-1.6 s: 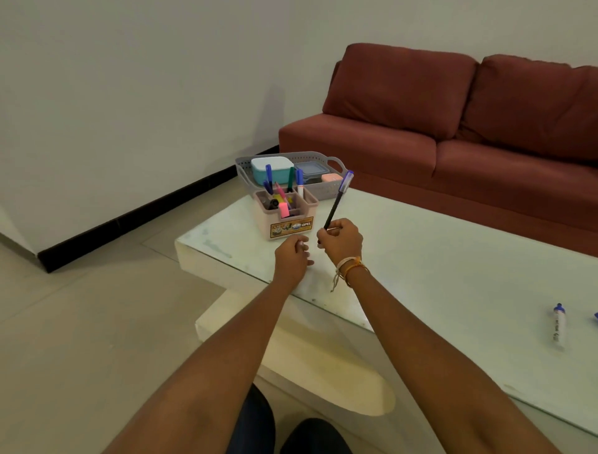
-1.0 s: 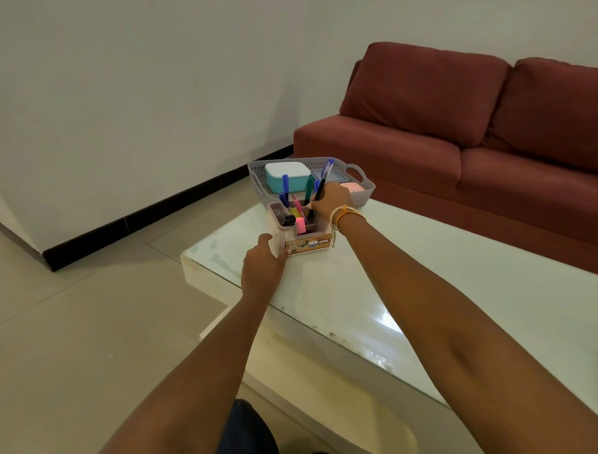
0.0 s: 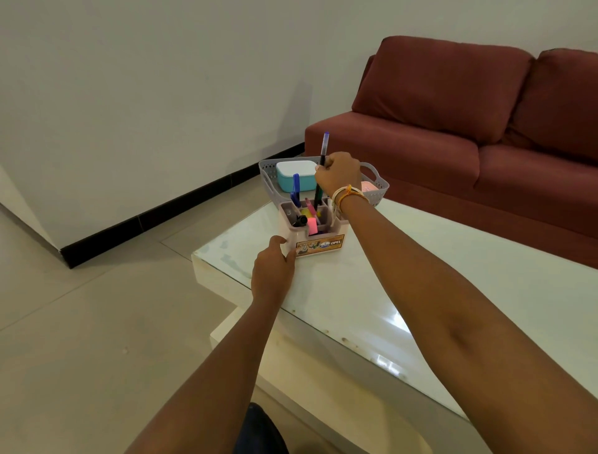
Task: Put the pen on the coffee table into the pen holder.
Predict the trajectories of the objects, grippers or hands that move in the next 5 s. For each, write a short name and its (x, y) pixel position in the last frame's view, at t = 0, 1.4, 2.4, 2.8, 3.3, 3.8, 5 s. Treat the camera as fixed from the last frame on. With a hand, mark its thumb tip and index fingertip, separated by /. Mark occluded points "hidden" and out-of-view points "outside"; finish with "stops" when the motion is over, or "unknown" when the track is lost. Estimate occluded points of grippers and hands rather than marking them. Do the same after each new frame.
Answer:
black pen with clear blue cap: (321, 167) (306, 189) stops
white marker with blue tip: outside outside outside (460, 300) (356, 268) (360, 266) (363, 199)
blue marker cap: outside outside hidden hidden (389, 253) (370, 253) (381, 166)
left hand: (293, 246)/(283, 239) (459, 356)/(451, 336) (588, 385)/outside (439, 324)/(436, 289) (352, 276)/(351, 267) (359, 266)/(353, 268) (303, 250)/(299, 251)
right hand: (318, 165)/(322, 169) (487, 332)/(473, 324) outside (534, 351)/(523, 340) (385, 256)/(383, 243) (375, 243)/(377, 239) (369, 173)/(376, 157)

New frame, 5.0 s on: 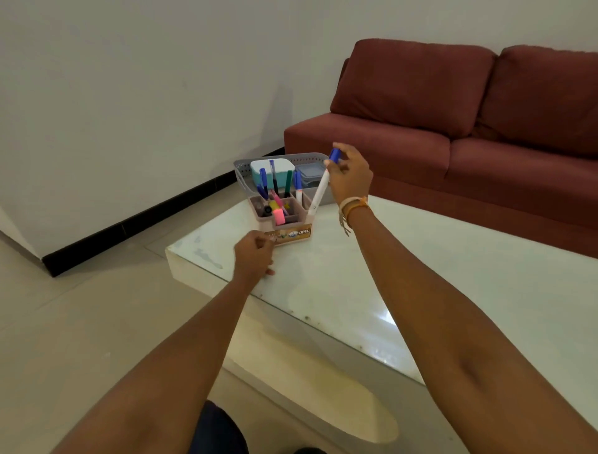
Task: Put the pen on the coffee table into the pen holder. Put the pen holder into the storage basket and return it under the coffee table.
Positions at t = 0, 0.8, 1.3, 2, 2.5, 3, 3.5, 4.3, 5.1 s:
black pen with clear blue cap: (275, 183) (279, 183) (333, 185) (332, 184) (319, 168) (291, 156) hidden hidden hidden
white marker with blue tip: (321, 187) (305, 194) (355, 190) (350, 187) (341, 175) (315, 166) (301, 199) (321, 221) (271, 226)
blue marker cap: (335, 155) (304, 182) (353, 181) (347, 177) (336, 162) (311, 153) (297, 189) (317, 211) (264, 216)
pink pen holder: (283, 220) (288, 222) (343, 220) (341, 218) (334, 210) (299, 201) (285, 229) (308, 250) (268, 261)
gray storage basket: (290, 176) (290, 176) (290, 176) (292, 181) (277, 197) (276, 226) (285, 225) (291, 236) (244, 253)
left hand: (271, 239)/(267, 241) (286, 246)/(263, 218) (325, 245)/(323, 235) (274, 204)/(270, 203) (269, 223)/(264, 226) (273, 259)/(265, 254) (268, 266)/(263, 254) (309, 287)/(297, 282) (210, 279)/(163, 278)
right hand: (326, 163)/(332, 148) (321, 206)/(316, 207) (365, 206)/(361, 216) (363, 208)/(363, 207) (361, 197)/(358, 197) (318, 189)/(323, 204) (297, 202)/(318, 213) (330, 247)/(337, 252) (286, 266)/(294, 263)

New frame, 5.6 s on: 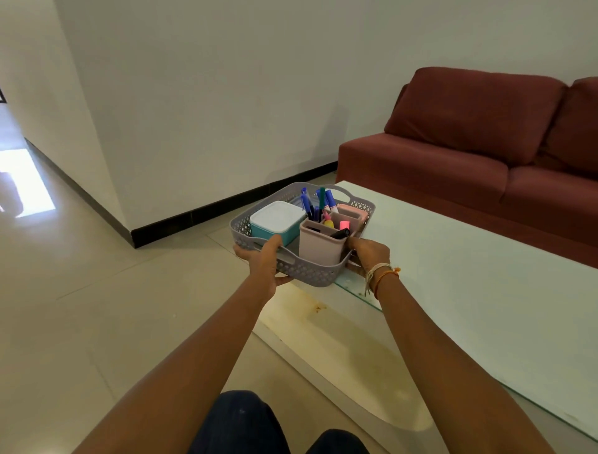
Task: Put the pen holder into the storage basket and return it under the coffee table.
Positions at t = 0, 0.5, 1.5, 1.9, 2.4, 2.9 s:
white marker with blue tip: (334, 207) (330, 206) (184, 267) (248, 316) hidden hidden
blue marker cap: (330, 198) (326, 197) (178, 258) (244, 307) (324, 323) (343, 324)
pink pen holder: (327, 240) (325, 241) (185, 306) (246, 355) (319, 365) (339, 366)
gray storage basket: (304, 233) (299, 235) (148, 302) (220, 341) (300, 345) (318, 348)
left hand: (277, 242)/(240, 244) (251, 242)/(237, 235) (89, 355)/(68, 337) (172, 390)/(163, 365) (256, 378)/(253, 348) (288, 363)/(289, 378)
right hand: (347, 241)/(347, 243) (349, 238)/(347, 243) (210, 300)/(211, 298) (271, 365)/(263, 350) (339, 390)/(337, 374) (350, 391)/(346, 390)

